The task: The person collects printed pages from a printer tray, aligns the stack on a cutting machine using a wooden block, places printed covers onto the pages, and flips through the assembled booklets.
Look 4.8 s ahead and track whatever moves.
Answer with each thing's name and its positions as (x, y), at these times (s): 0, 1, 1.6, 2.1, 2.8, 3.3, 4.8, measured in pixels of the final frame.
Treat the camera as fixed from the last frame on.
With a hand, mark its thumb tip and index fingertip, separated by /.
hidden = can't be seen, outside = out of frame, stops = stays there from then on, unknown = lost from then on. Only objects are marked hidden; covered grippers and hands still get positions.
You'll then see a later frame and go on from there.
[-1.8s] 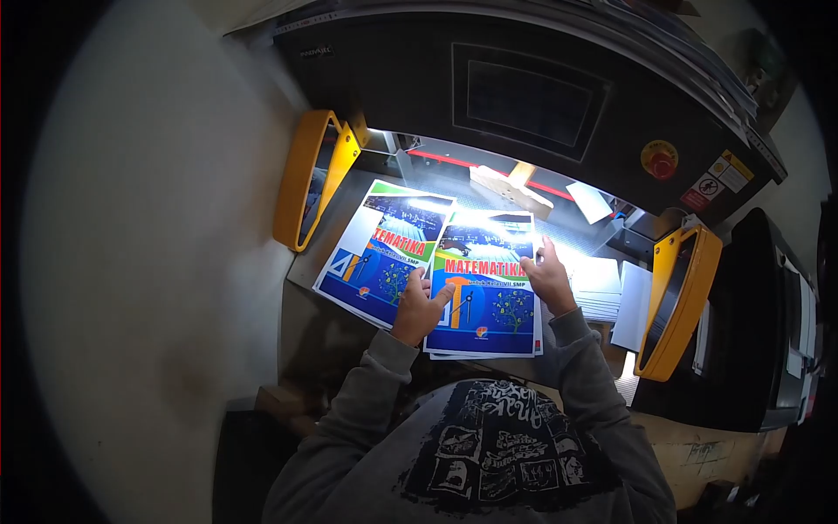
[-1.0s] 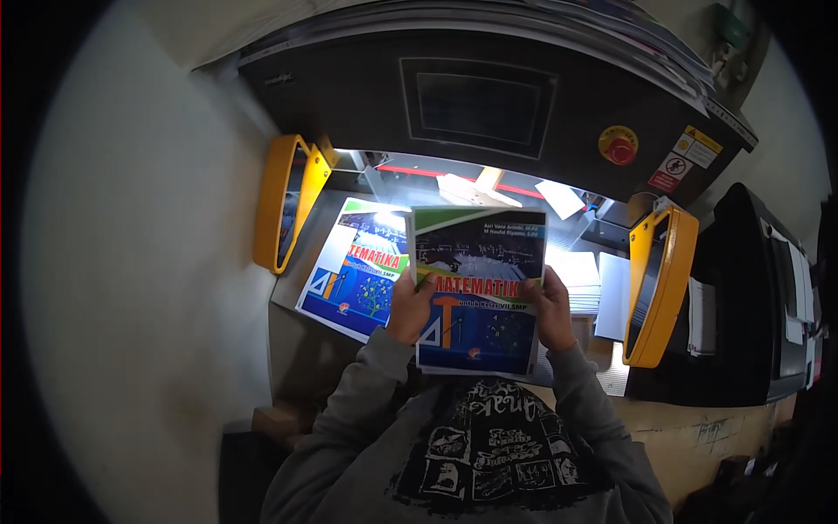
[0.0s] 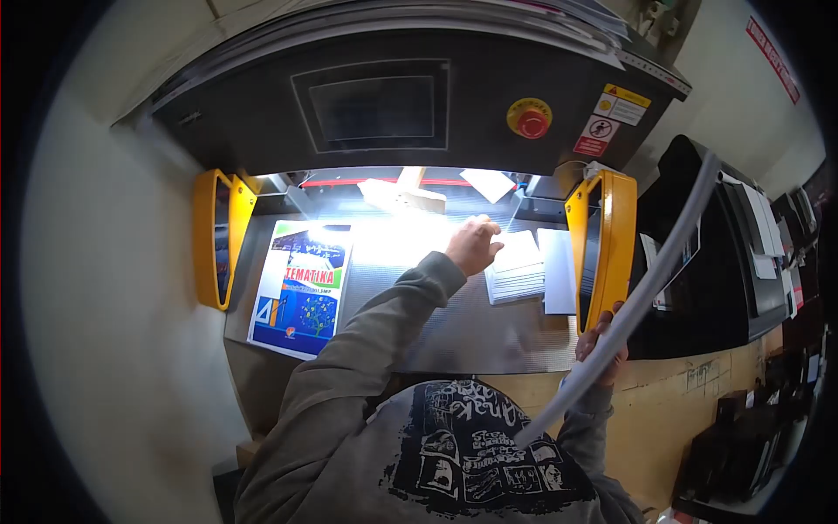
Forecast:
blue Matematika booklet: (634, 308) (636, 312) (640, 315) (615, 297) (586, 295) (528, 292) (421, 303)
small white paper slip: (487, 183) (483, 199) (485, 202) (489, 205) (487, 202) (429, 206) (387, 293)
left hand: (500, 243)/(496, 234) (481, 221)/(477, 210) (484, 218)/(487, 214) (479, 216)/(481, 211) (478, 221)/(482, 214) (425, 228)/(423, 231) (369, 281)/(362, 281)
right hand: (623, 325)/(614, 298) (619, 334)/(609, 312) (624, 332)/(618, 311) (616, 327)/(611, 307) (608, 337)/(604, 318) (565, 331)/(558, 319) (459, 289)/(481, 276)

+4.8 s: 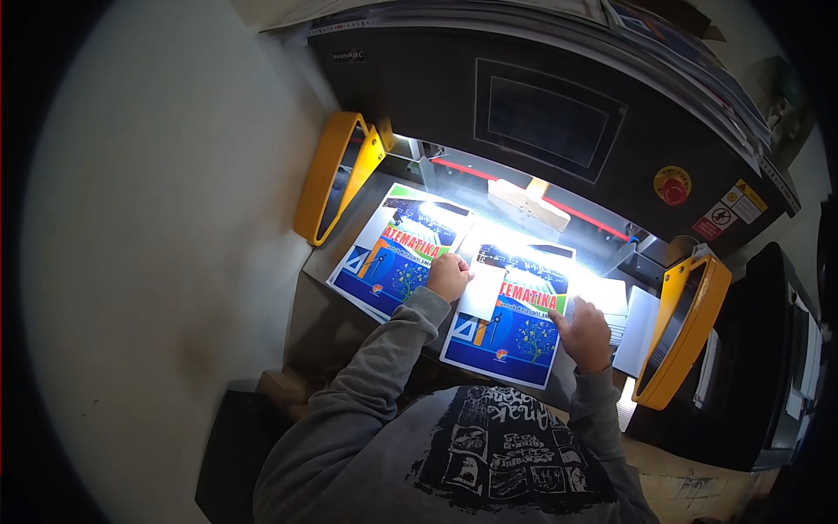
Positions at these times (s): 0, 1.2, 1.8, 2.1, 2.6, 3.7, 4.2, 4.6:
blue Matematika booklet: (512, 312) (512, 312) (512, 320) (435, 270) (407, 261) (504, 315) (527, 280) (526, 274)
small white paper slip: (482, 291) (484, 288) (486, 294) (405, 239) (384, 231) (474, 292) (476, 286) (480, 281)
left hand: (470, 273)/(464, 270) (464, 291)/(461, 291) (469, 284)/(465, 287) (388, 231)/(385, 230) (363, 225)/(363, 222) (467, 286)/(464, 285) (464, 281)/(467, 256) (467, 270)/(469, 244)
right hand: (554, 314)/(575, 309) (553, 332)/(574, 314) (541, 331)/(538, 323) (466, 285)/(463, 279) (428, 272)/(429, 274) (556, 295)/(552, 291) (581, 311)/(604, 271) (576, 303)/(585, 277)

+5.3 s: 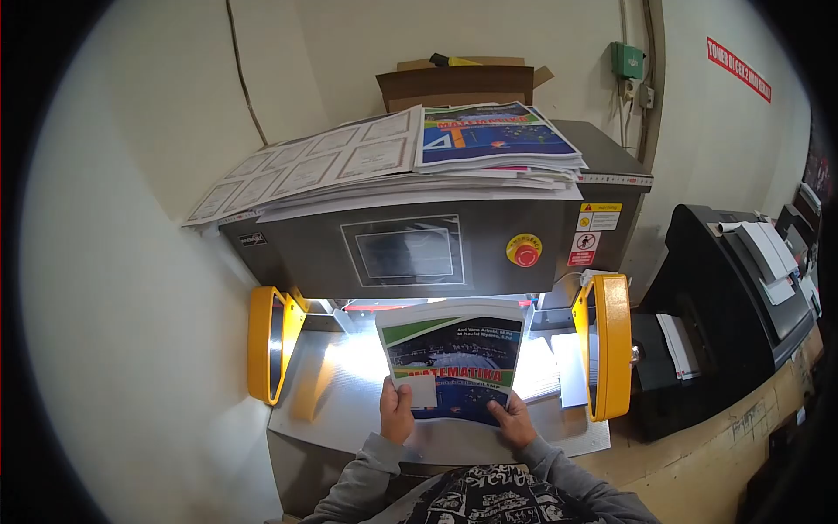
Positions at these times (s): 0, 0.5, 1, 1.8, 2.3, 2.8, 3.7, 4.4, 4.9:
blue Matematika booklet: (452, 367) (486, 382) (492, 381) (493, 386) (491, 392) (495, 394) (499, 395) (494, 401) (489, 400)
small white paper slip: (418, 392) (446, 406) (448, 405) (442, 408) (441, 415) (450, 416) (448, 412) stops
left hand: (407, 384)/(406, 369) (433, 397)/(433, 388) (440, 419)/(430, 406) (426, 410)/(425, 403) (420, 416)/(423, 402) (421, 425)/(426, 411) (435, 415)/(432, 395) (420, 407)/(421, 391) (423, 408)/(425, 389)
right hand: (491, 401)/(489, 384) (527, 392)/(526, 373) (532, 399)/(528, 386) (542, 401)/(540, 383) (538, 405)/(539, 385) (538, 405)/(536, 385) (538, 407)/(536, 394) (537, 408)/(535, 395) (513, 426)/(516, 415)

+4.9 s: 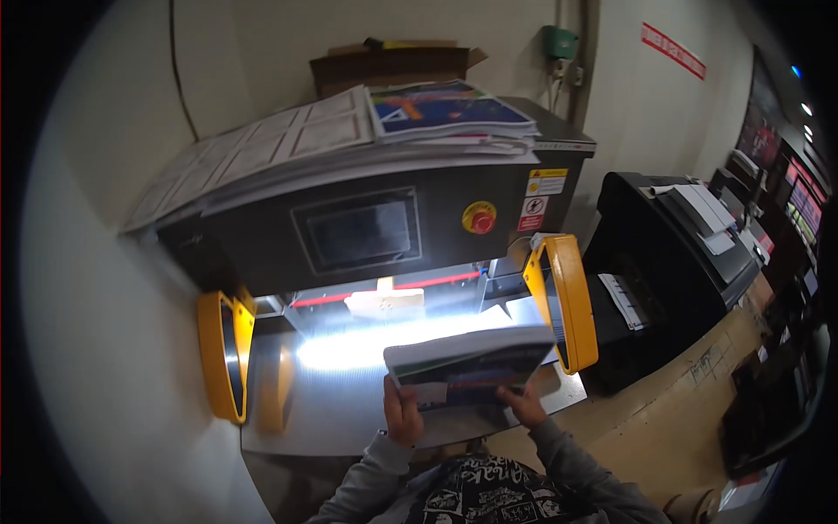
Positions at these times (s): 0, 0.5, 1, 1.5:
blue Matematika booklet: (467, 371) (466, 383) (635, 423) (701, 396)
small white paper slip: (427, 393) (433, 399) (610, 408) (695, 377)
left hand: (406, 391)/(402, 372) (410, 388)/(411, 367) (606, 390)/(607, 383) (694, 364)/(691, 362)
right hand: (496, 392)/(494, 381) (495, 417)/(494, 402) (593, 458)/(604, 445) (674, 430)/(675, 426)

